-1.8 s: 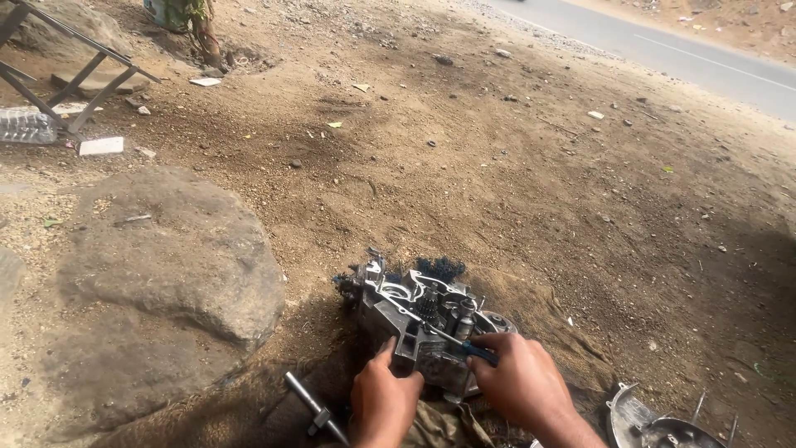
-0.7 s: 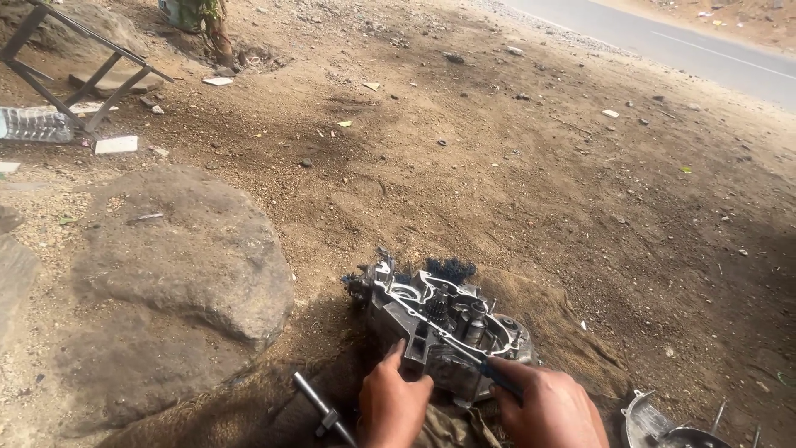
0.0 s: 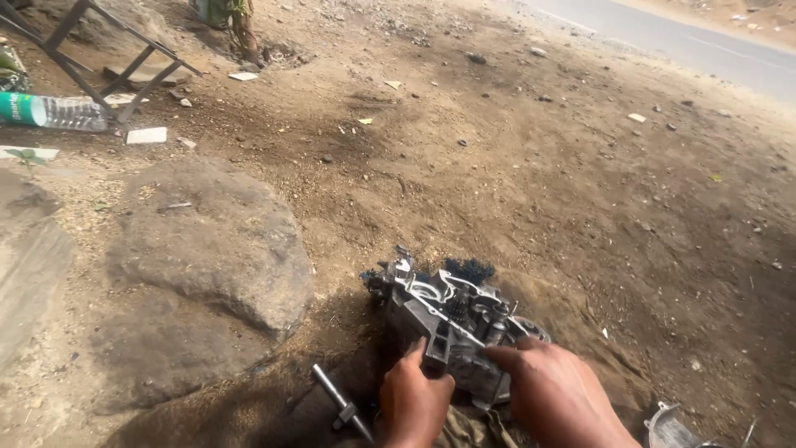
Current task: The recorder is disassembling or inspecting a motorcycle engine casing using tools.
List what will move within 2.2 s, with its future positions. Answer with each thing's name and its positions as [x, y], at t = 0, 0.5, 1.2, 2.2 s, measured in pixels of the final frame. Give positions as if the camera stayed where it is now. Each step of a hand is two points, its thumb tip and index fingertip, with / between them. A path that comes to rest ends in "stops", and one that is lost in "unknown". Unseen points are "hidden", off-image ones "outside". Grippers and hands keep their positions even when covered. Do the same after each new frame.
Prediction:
blue-handled screwdriver: [479, 345] [510, 365] [535, 390] [559, 415]
left hand: [443, 372]/[415, 334] [447, 372]/[419, 334] [451, 369]/[425, 328] [448, 369]/[432, 335]
right hand: [527, 367]/[477, 348] [540, 406]/[511, 367] [550, 413]/[554, 396] [568, 428]/[568, 404]

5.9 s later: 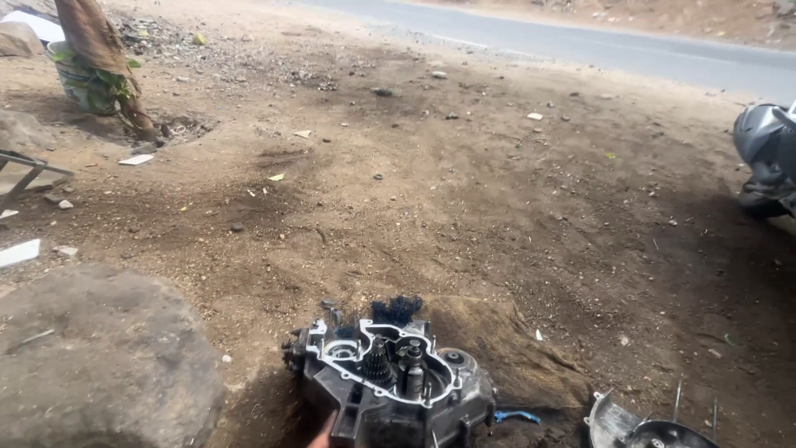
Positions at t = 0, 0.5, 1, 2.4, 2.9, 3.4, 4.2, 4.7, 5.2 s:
left hand: [367, 445]/[351, 410] outside/[339, 410] outside/[343, 426] outside/[347, 412] outside/[341, 415] outside/[348, 415] outside/[352, 412] outside/[357, 412] outside/[349, 410]

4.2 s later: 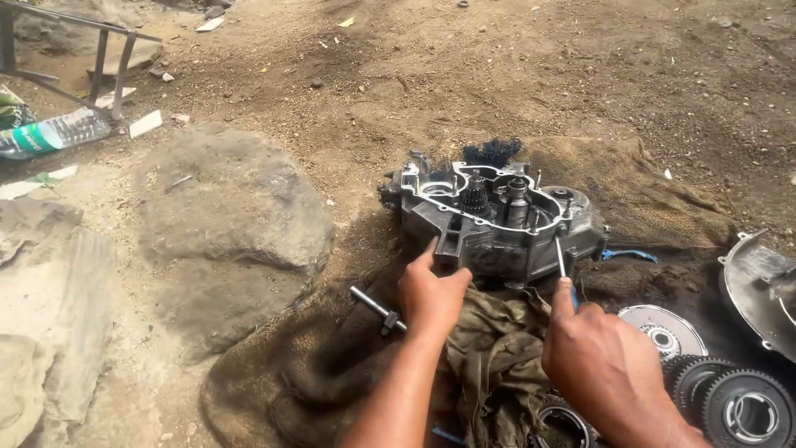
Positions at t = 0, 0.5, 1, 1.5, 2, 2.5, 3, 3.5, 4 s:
blue-handled screwdriver: [565, 276] [560, 278] [550, 285] [560, 289] [558, 287] [553, 284] [561, 278] [571, 286] [566, 297]
right hand: [561, 327]/[563, 280] [555, 323]/[566, 282] [560, 319]/[566, 285] [562, 321]/[567, 295] [561, 321]/[567, 294] [556, 325]/[563, 287] [564, 317]/[570, 293] [573, 323]/[585, 295] [575, 318]/[586, 289]

